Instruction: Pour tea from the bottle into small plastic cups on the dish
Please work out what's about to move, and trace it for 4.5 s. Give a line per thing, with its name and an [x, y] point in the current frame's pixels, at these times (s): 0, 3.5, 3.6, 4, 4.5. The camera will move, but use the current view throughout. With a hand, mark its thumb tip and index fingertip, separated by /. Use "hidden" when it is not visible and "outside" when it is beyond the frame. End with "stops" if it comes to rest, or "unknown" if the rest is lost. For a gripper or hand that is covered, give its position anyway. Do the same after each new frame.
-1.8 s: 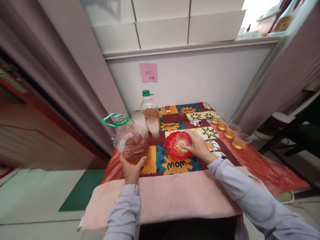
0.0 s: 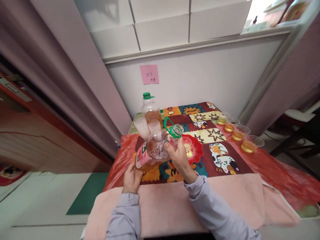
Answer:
open tea bottle with pink label and green handle: [155, 147] [150, 152] stops
left hand: [135, 160]/[137, 153] [126, 155]/[130, 147] stops
right hand: [164, 142]/[168, 133] [175, 141]/[166, 139] stops

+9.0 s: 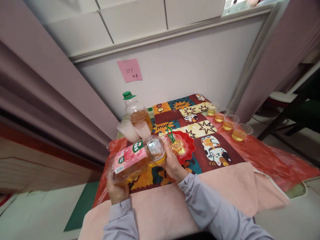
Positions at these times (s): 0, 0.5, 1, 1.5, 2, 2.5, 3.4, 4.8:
open tea bottle with pink label and green handle: [139, 158] [139, 158] [139, 158] [139, 158] [139, 158] [138, 158] [134, 154] [135, 148]
small clear plastic cup: [177, 144] [177, 144] [177, 144] [177, 144] [177, 144] [177, 144] [177, 144] [237, 140]

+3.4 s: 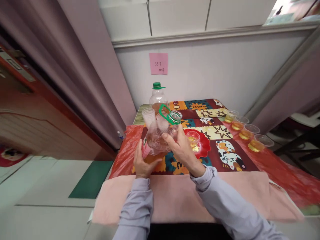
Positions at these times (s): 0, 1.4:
small clear plastic cup: [193, 140] [257, 146]
left hand: [160, 158]/[141, 140] [158, 150]/[140, 137]
right hand: [163, 133]/[168, 127] [251, 147]/[260, 142]

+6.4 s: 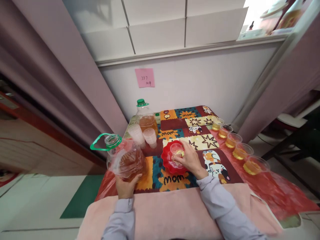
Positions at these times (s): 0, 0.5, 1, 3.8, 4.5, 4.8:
open tea bottle with pink label and green handle: [126, 159] [132, 157] [151, 158] [146, 159] [142, 162] [141, 162]
left hand: [140, 171]/[123, 163] [144, 172]/[127, 162] [151, 174]/[133, 158] [123, 167]/[126, 159] unknown
right hand: [173, 156]/[179, 140] [167, 168]/[176, 145] [159, 172]/[169, 138] [169, 153]/[170, 144] [169, 153]/[164, 147] [168, 153]/[164, 148]

